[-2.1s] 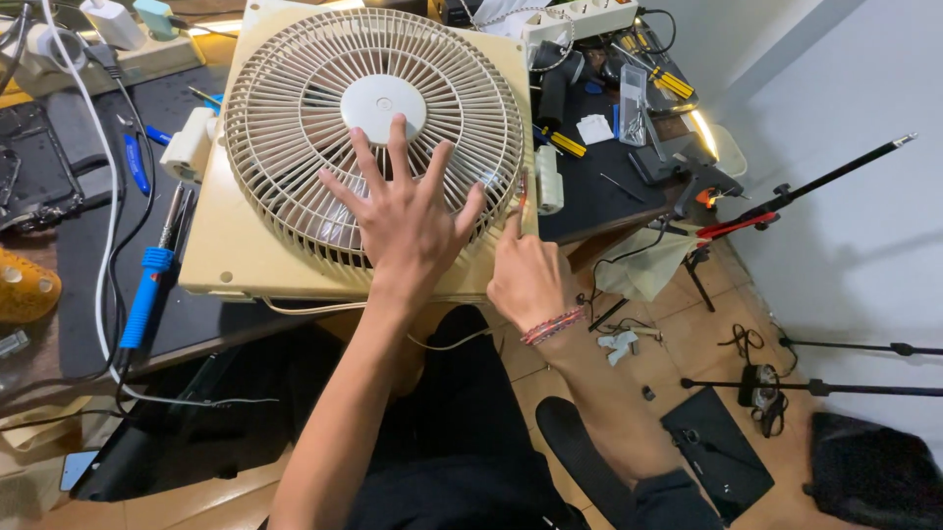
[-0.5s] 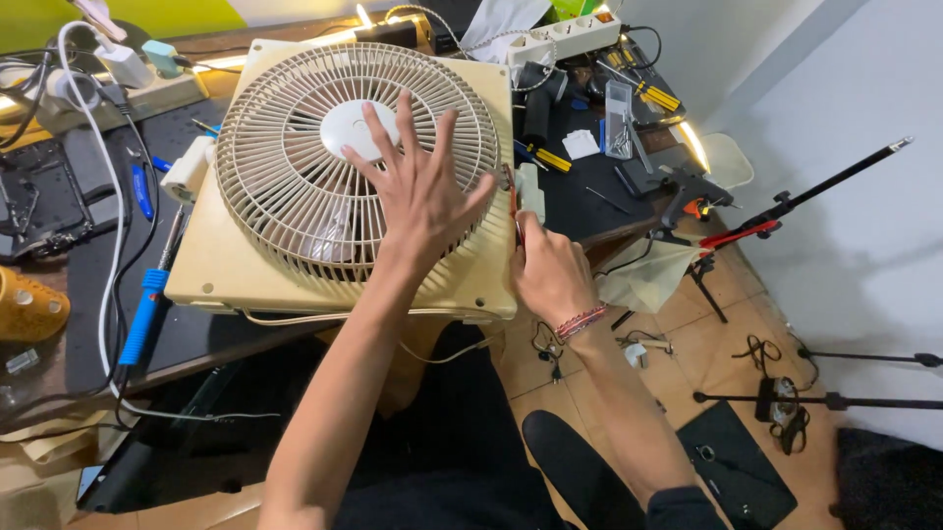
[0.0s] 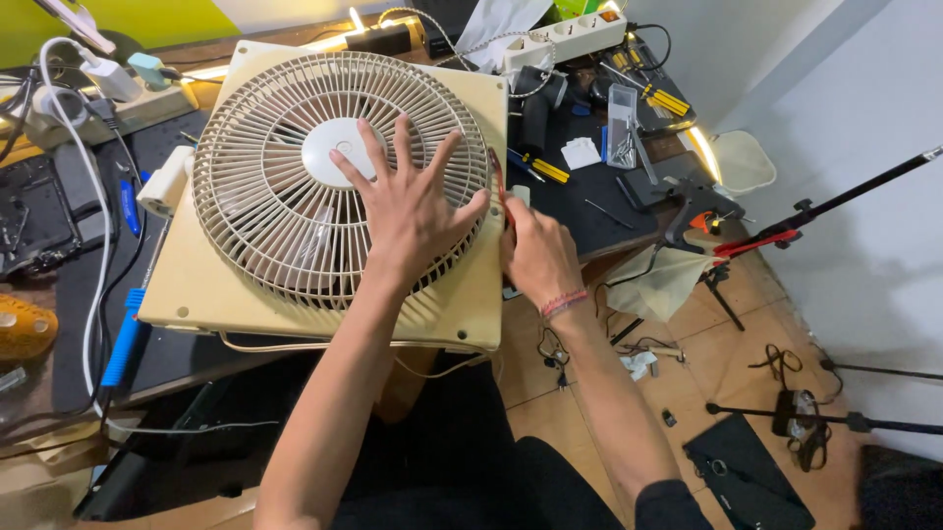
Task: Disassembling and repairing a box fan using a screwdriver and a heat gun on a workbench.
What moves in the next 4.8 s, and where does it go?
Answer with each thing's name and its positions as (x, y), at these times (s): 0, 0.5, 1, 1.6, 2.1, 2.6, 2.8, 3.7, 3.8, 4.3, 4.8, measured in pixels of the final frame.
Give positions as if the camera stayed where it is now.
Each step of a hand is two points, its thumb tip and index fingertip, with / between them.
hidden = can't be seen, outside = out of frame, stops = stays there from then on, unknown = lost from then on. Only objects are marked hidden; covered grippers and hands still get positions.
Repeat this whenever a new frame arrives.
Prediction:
cream box fan: (339, 174) (355, 170) (362, 168) (365, 164) (358, 162) (335, 170) (328, 177) (274, 187) (262, 189) (232, 196) (248, 179)
small red brush: (500, 184) (509, 199) (502, 153) (494, 119) (504, 133) (489, 121) (488, 101) (143, 225) (148, 190) (154, 223) (201, 96)
left hand: (498, 197)/(457, 135) (503, 191)/(465, 133) (506, 180)/(463, 125) (511, 175)/(465, 120) (506, 181)/(463, 125) (492, 193)/(450, 133) (483, 190)/(441, 135) (209, 293)/(192, 281) (206, 293)/(190, 282) (190, 298)/(175, 285) (181, 278)/(171, 279)
right hand: (508, 233)/(495, 215) (524, 256)/(512, 230) (512, 178)/(493, 159) (510, 137)/(487, 119) (526, 149)/(511, 144) (499, 135)/(483, 125) (517, 130)/(502, 113) (180, 242)/(182, 236) (181, 210)/(190, 207) (172, 226)/(202, 218) (234, 82)/(222, 86)

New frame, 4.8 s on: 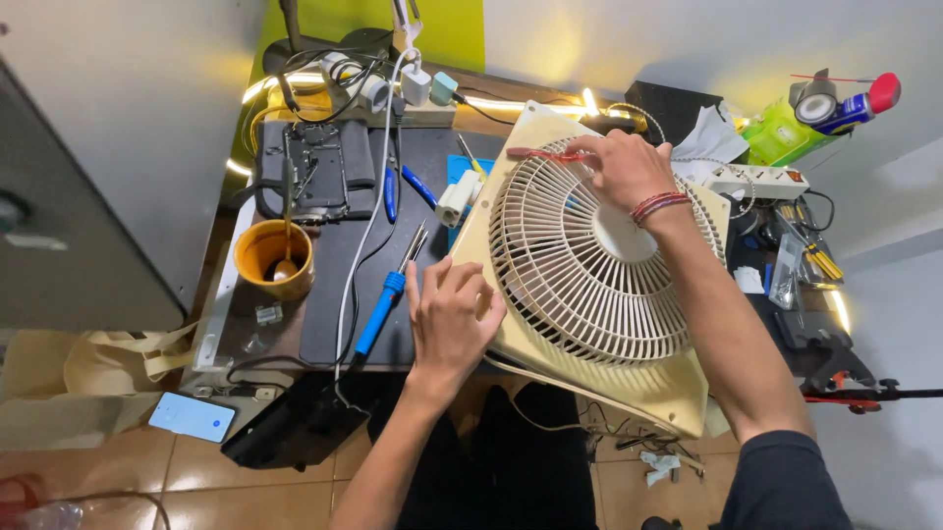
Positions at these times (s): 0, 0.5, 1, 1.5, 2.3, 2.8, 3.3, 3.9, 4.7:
cream box fan: (604, 247) (627, 222) (655, 184) (665, 181) (633, 226) (644, 219) (642, 221) (645, 223) (673, 218)
small red brush: (548, 155) (571, 120) (539, 138) (709, 135) (730, 143) (703, 154) (703, 139) (780, 138) (800, 258)
left hand: (494, 298)/(487, 296) (586, 193)/(574, 152) (639, 166)/(592, 116) (643, 171)/(600, 119) (600, 195)/(634, 148) (610, 201)/(640, 142) (609, 205)/(637, 141) (614, 211)/(640, 139) (650, 204)/(667, 128)
right hand: (590, 158)/(568, 153) (609, 102)/(585, 117) (550, 123)/(538, 134) (739, 130)/(717, 136) (762, 153)/(743, 150) (732, 164)/(712, 168) (729, 150)/(708, 154) (795, 162)/(782, 153) (738, 223)/(766, 227)

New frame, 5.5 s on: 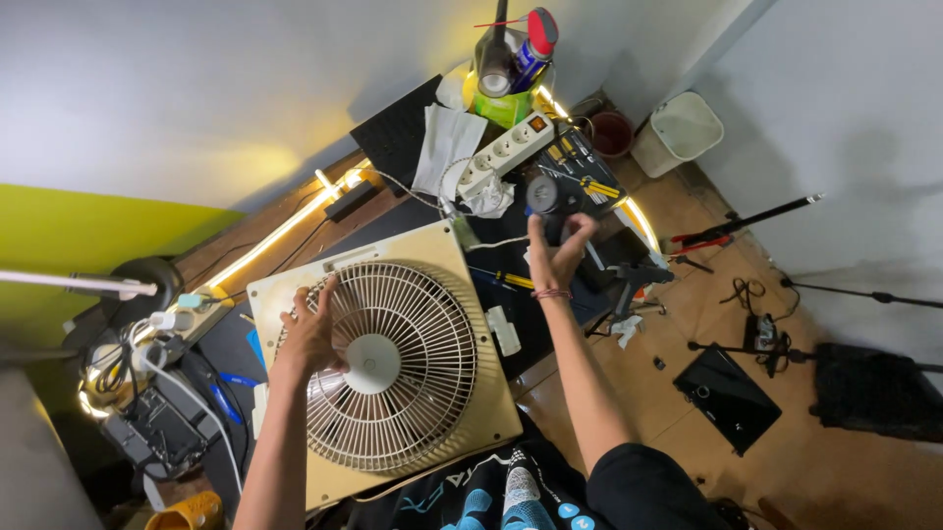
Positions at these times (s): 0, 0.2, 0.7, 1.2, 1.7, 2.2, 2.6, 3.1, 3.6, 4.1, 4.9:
cream box fan: (376, 364) (373, 363) (358, 372) (356, 372) (352, 371) (350, 371) (354, 374) (352, 373) (352, 370) (359, 372) (364, 369)
black handheld heat gun / blower: (550, 203) (532, 196) (366, 237) (314, 252) (305, 253) (330, 246) (343, 244) (316, 251) (343, 232) (430, 215) (395, 296)
left hand: (346, 377)/(332, 282) (346, 375)/(332, 283) (362, 313)/(329, 283) (358, 317)/(324, 285) (356, 318)/(322, 287) (354, 319)/(321, 287) (355, 321)/(321, 290) (356, 321)/(321, 290) (357, 318)/(323, 288) (361, 319)/(328, 289) (323, 338)/(307, 308)
right hand: (534, 217)/(570, 216) (526, 219)/(530, 188) (379, 239)/(365, 233) (323, 249)/(319, 245) (314, 251)/(312, 248) (340, 243)/(339, 242) (353, 244)/(351, 240) (325, 249)/(323, 248) (356, 230)/(346, 226) (440, 219)/(434, 214) (410, 297)/(387, 288)

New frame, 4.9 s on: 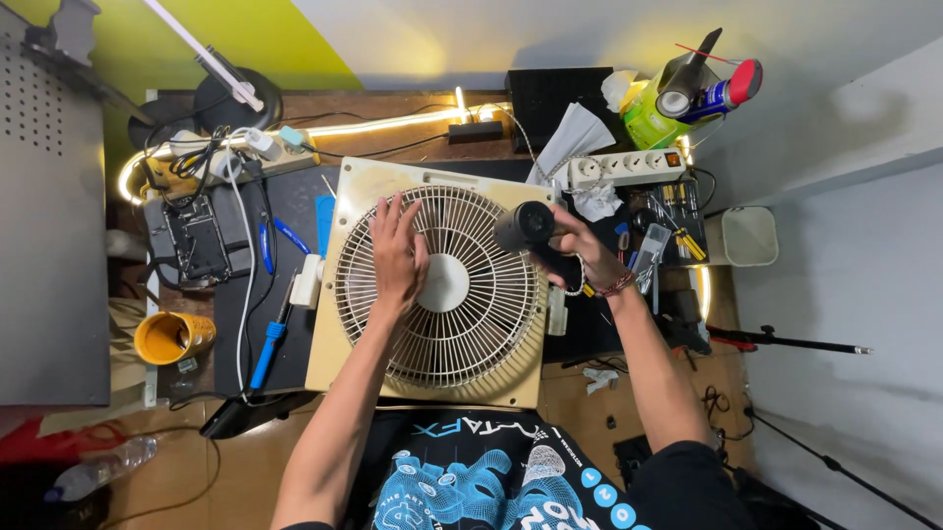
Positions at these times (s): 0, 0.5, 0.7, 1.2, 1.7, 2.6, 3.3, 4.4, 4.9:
cream box fan: (439, 284) (436, 285) (434, 287) (429, 291) (431, 288) (435, 288) (440, 287) (453, 304) (451, 307)
black handheld heat gun / blower: (532, 233) (476, 249) (474, 213) (377, 205) (384, 175) (432, 144) (563, 214) (586, 371) (583, 311)
left hand: (417, 236)/(422, 202) (419, 264)/(421, 239) (432, 271)/(419, 240) (373, 269)/(349, 240) (390, 259)/(370, 229) (408, 248)/(391, 214) (501, 267)/(497, 227) (513, 367)/(501, 340) (516, 375)/(503, 351)
right hand: (549, 241)/(528, 222) (497, 253)/(483, 240) (496, 225)/(486, 214) (395, 211)/(388, 208) (402, 180)/(396, 174) (438, 146)/(447, 149) (580, 215)/(567, 232) (606, 385)/(592, 359) (603, 316)/(581, 300)

